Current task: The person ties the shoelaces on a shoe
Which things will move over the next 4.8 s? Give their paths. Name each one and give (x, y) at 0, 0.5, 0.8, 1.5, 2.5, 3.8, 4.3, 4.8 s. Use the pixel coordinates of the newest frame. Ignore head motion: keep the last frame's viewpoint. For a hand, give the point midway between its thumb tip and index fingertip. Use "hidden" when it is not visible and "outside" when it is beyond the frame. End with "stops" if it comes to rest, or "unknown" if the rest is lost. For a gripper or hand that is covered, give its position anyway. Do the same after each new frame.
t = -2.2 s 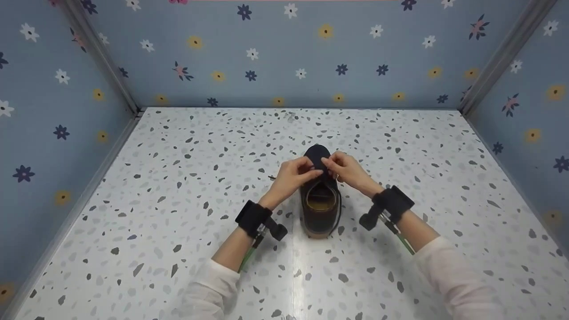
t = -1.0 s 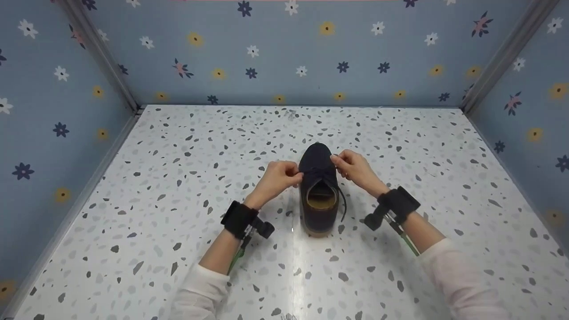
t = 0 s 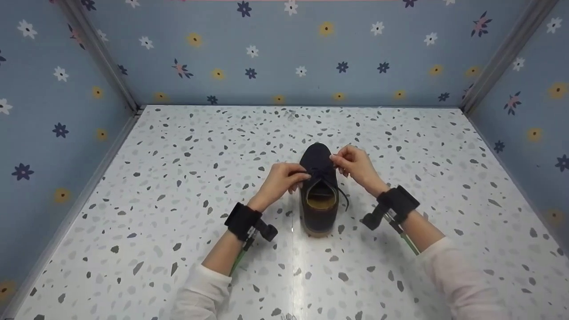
left hand: (302, 173) (295, 179) (294, 184) (290, 189) (289, 194) (285, 198) stops

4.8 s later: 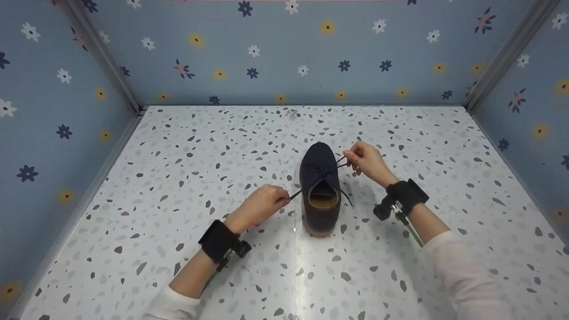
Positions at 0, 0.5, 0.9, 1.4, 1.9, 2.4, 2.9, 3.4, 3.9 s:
left hand: (283, 198) (282, 196) (280, 195) (280, 196) (280, 196) (287, 191) (298, 184) (320, 170) (318, 169)
right hand: (341, 150) (343, 160) (343, 158) (342, 155) (342, 157) (338, 157) (336, 153) (332, 156) (324, 162)

